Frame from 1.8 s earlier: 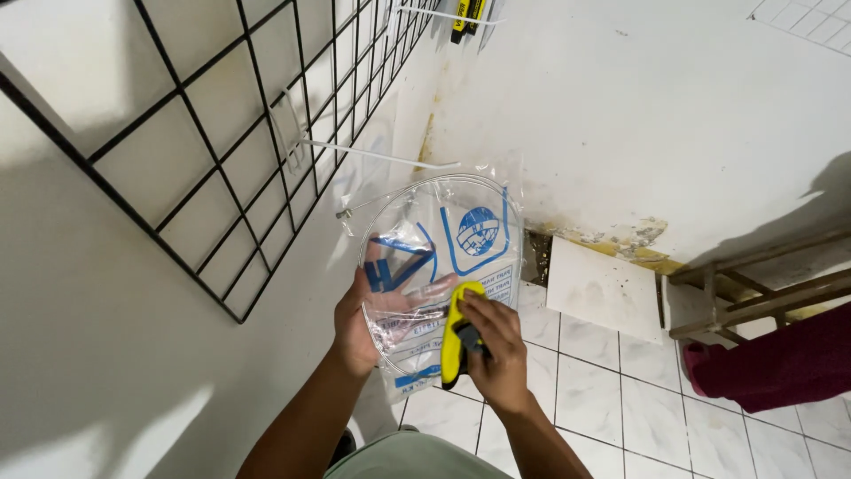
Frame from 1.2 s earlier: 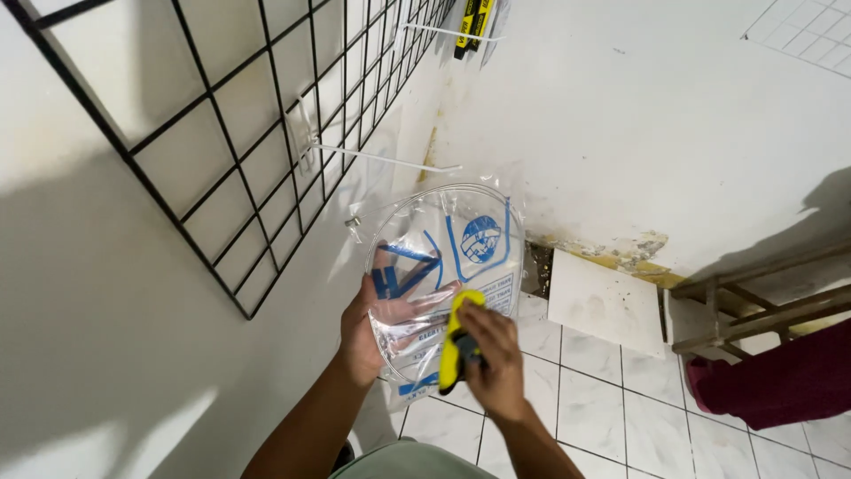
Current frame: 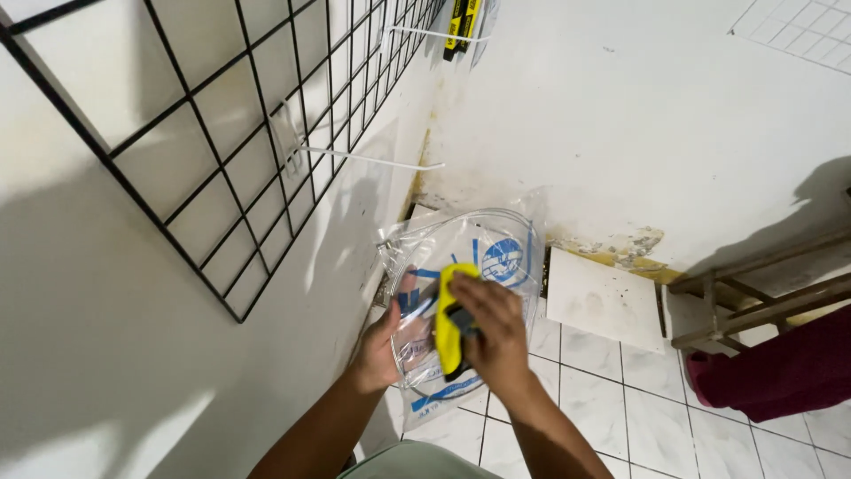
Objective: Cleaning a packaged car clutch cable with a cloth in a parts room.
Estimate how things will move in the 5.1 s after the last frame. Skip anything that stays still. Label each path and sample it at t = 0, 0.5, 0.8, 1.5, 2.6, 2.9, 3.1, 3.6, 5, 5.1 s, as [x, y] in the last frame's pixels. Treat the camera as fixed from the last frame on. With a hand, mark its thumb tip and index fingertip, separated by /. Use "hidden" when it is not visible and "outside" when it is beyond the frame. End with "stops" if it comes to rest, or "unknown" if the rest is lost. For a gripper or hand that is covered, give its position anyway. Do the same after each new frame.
clutch cable in clear plastic bag with blue print: [461, 303] [464, 310] [461, 309] [467, 307] [437, 299] [454, 320] [466, 331] [470, 324] [446, 336] [446, 336]
yellow and gray cloth: [456, 319] [458, 305] [441, 312] [427, 327] [494, 304] [485, 300] [467, 299] [436, 309] [510, 289] [514, 293]
left hand: [392, 305]/[411, 272] [393, 308]/[425, 274] [397, 314]/[427, 278] [405, 314]/[422, 273] [380, 302]/[397, 261] [395, 308]/[426, 272] [421, 326]/[443, 279] [418, 327]/[439, 323] [406, 329]/[417, 305] [399, 330]/[410, 314]
right hand: [463, 312]/[449, 286] [464, 297]/[452, 268] [444, 309]/[433, 282] [428, 335]/[409, 305] [501, 293]/[500, 264] [489, 289]/[485, 264] [477, 300]/[470, 268] [433, 331]/[412, 298] [513, 271]/[514, 241] [516, 274]/[518, 245]

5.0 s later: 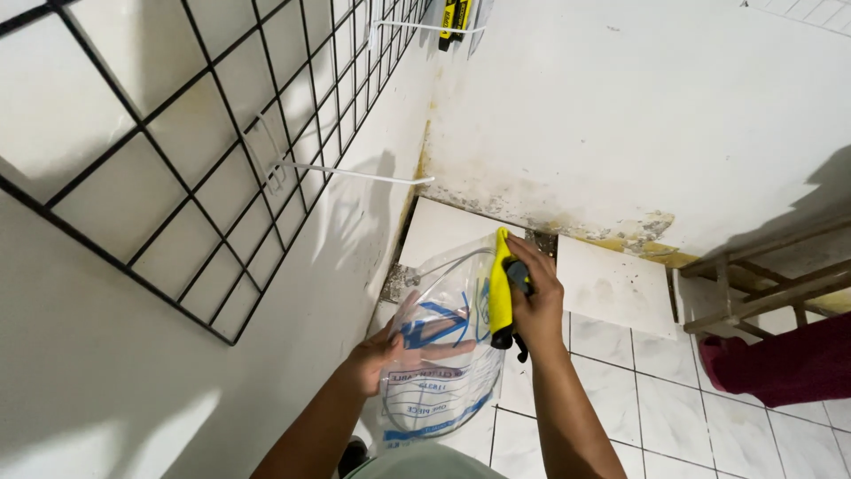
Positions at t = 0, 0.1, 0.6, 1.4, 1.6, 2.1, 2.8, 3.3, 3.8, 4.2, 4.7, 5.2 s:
clutch cable in clear plastic bag with blue print: [443, 339] [443, 337] [442, 332] [439, 351] [445, 363] [440, 345] [431, 340] [433, 356] [432, 341] [448, 341] [441, 352] [438, 350]
yellow and gray cloth: [504, 290] [509, 294] [549, 300] [508, 263] [447, 294] [499, 304] [481, 318] [518, 317] [522, 330] [537, 342] [518, 351] [500, 351]
left hand: [402, 334]/[412, 308] [395, 334]/[406, 317] [413, 335]/[429, 285] [424, 338]/[438, 292] [437, 344]/[453, 300] [420, 361]/[442, 305] [415, 318]/[437, 318] [383, 308]/[407, 297] [355, 300]/[378, 285] [350, 309]/[353, 266] [407, 310]/[403, 309] [407, 328]/[413, 308]
right hand: [508, 272]/[506, 241] [510, 274]/[511, 244] [572, 294]/[585, 267] [518, 251]/[526, 231] [443, 311]/[441, 264] [483, 297]/[496, 269] [465, 318]/[475, 290] [503, 312]/[513, 286] [511, 319]/[522, 285] [521, 328]/[532, 301] [503, 341]/[510, 313] [488, 342]/[491, 317]

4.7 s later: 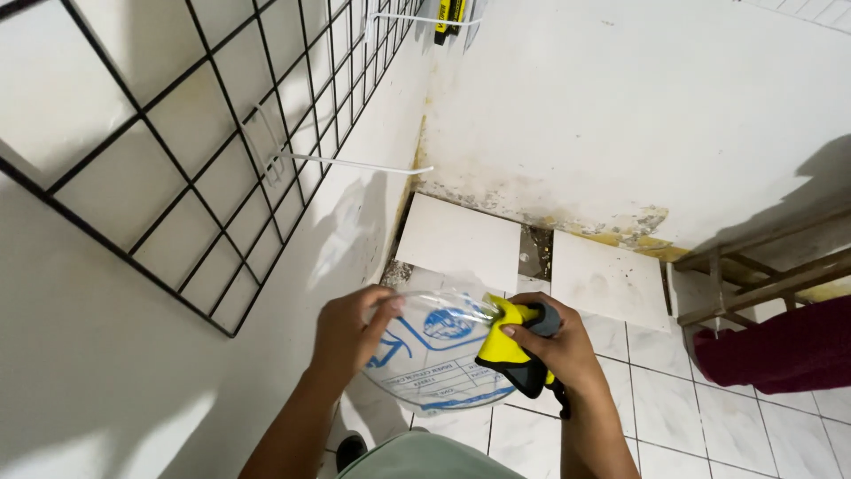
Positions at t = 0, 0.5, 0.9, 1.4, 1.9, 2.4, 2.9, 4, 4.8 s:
clutch cable in clear plastic bag with blue print: [439, 346] [435, 344] [426, 352] [429, 369] [417, 349] [420, 370] [440, 356] [431, 347] [443, 353]
yellow and gray cloth: [516, 343] [498, 344] [475, 353] [471, 349] [461, 353] [465, 356] [492, 364] [521, 343] [499, 353]
left hand: [404, 304]/[401, 304] [404, 322]/[410, 302] [443, 336]/[443, 324] [445, 334]/[451, 330] [422, 320]/[428, 318] [442, 332]/[449, 333] [437, 335]/[459, 306] [410, 342]/[414, 335] [441, 337]/[446, 332]
right hand: [501, 334]/[507, 306] [485, 335]/[488, 311] [470, 350]/[466, 327] [464, 359]/[468, 318] [453, 353]/[456, 329] [459, 353]/[460, 330] [487, 363]/[482, 343] [517, 338]/[515, 312] [490, 340]/[497, 320]

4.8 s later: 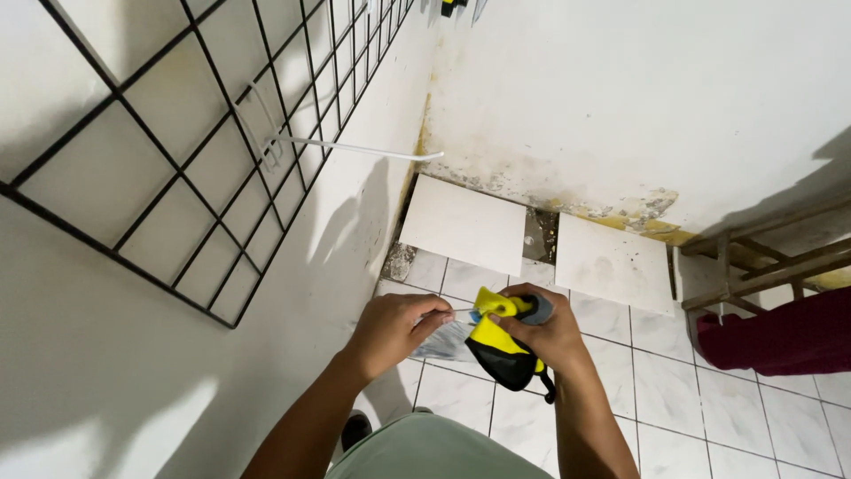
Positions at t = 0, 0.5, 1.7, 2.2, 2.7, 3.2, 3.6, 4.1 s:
clutch cable in clear plastic bag with blue print: [445, 337] [444, 337] [433, 324] [434, 324] [431, 322] [440, 303] [455, 313] [436, 346]
yellow and gray cloth: [503, 337] [487, 323] [498, 323] [506, 322] [514, 318] [511, 326] [532, 321] [477, 336]
left hand: [444, 321]/[449, 315] [445, 315]/[448, 312] [412, 296]/[417, 298] [405, 294]/[407, 295] [394, 286]/[398, 289] [366, 268]/[376, 272] [382, 280]/[388, 285] [457, 302]/[456, 302]
right hand: [494, 323]/[501, 303] [472, 336]/[483, 276] [493, 323]/[491, 296] [500, 321]/[499, 296] [509, 317]/[508, 291] [507, 305]/[519, 293] [524, 304]/[538, 294] [486, 338]/[470, 313]

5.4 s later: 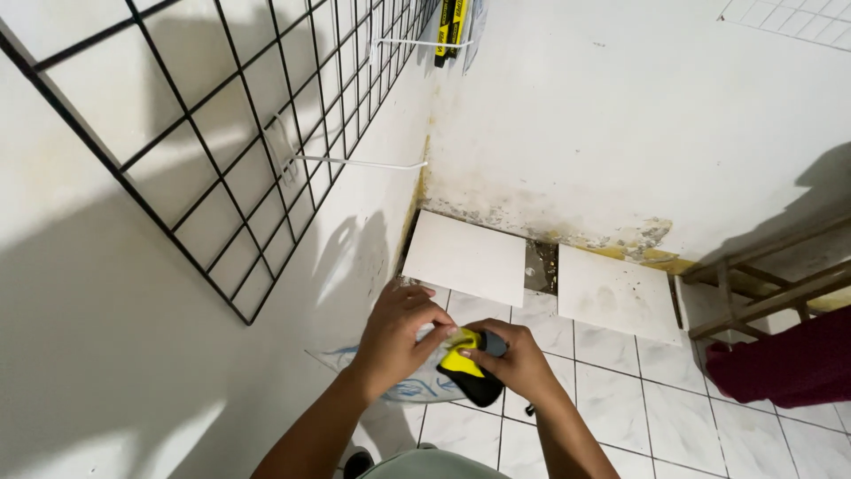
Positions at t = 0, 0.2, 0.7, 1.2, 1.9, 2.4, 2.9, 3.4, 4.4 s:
clutch cable in clear plastic bag with blue print: [419, 375] [419, 373] [429, 374] [421, 343] [486, 257] [460, 284] [467, 271] [462, 260] [461, 241]
yellow and gray cloth: [469, 362] [465, 360] [470, 359] [494, 380] [561, 332] [568, 309] [582, 299] [594, 291] [444, 292]
left hand: [454, 328]/[446, 328] [455, 330]/[443, 333] [460, 325]/[455, 322] [427, 286]/[424, 285] [367, 272]/[364, 244] [377, 261]/[401, 233] [388, 290]/[410, 270] [390, 296]/[393, 247] [400, 308]/[413, 289]
right hand: [468, 359]/[466, 334] [461, 353]/[463, 331] [466, 351]/[466, 331] [486, 375]/[491, 355] [566, 330]/[565, 310] [537, 326]/[534, 318] [552, 314]/[549, 303] [600, 296]/[615, 279] [403, 330]/[403, 279]

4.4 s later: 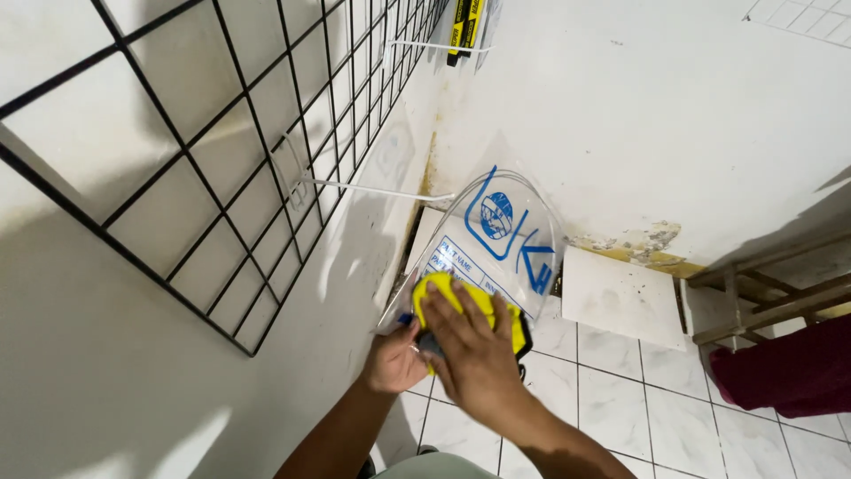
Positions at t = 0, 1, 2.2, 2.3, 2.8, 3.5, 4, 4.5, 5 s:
clutch cable in clear plastic bag with blue print: [481, 259] [495, 254] [479, 227] [466, 230] [464, 229] [460, 248] [462, 235] [507, 261] [482, 248]
yellow and gray cloth: [465, 317] [473, 325] [519, 332] [539, 325] [536, 326] [558, 304] [502, 346] [493, 309] [475, 336]
left hand: [417, 327]/[431, 308] [418, 320]/[437, 312] [404, 306]/[413, 263] [402, 305]/[404, 262] [395, 303]/[403, 260] [397, 305]/[410, 267] [398, 302]/[412, 257] [434, 333]/[454, 310] [408, 317]/[435, 302]
right hand: [422, 355]/[424, 302] [433, 365]/[427, 314] [490, 353]/[473, 330] [515, 342]/[501, 310] [512, 339]/[499, 310] [536, 315]/[526, 278] [481, 375]/[458, 343] [465, 332]/[444, 301] [439, 366]/[420, 329]

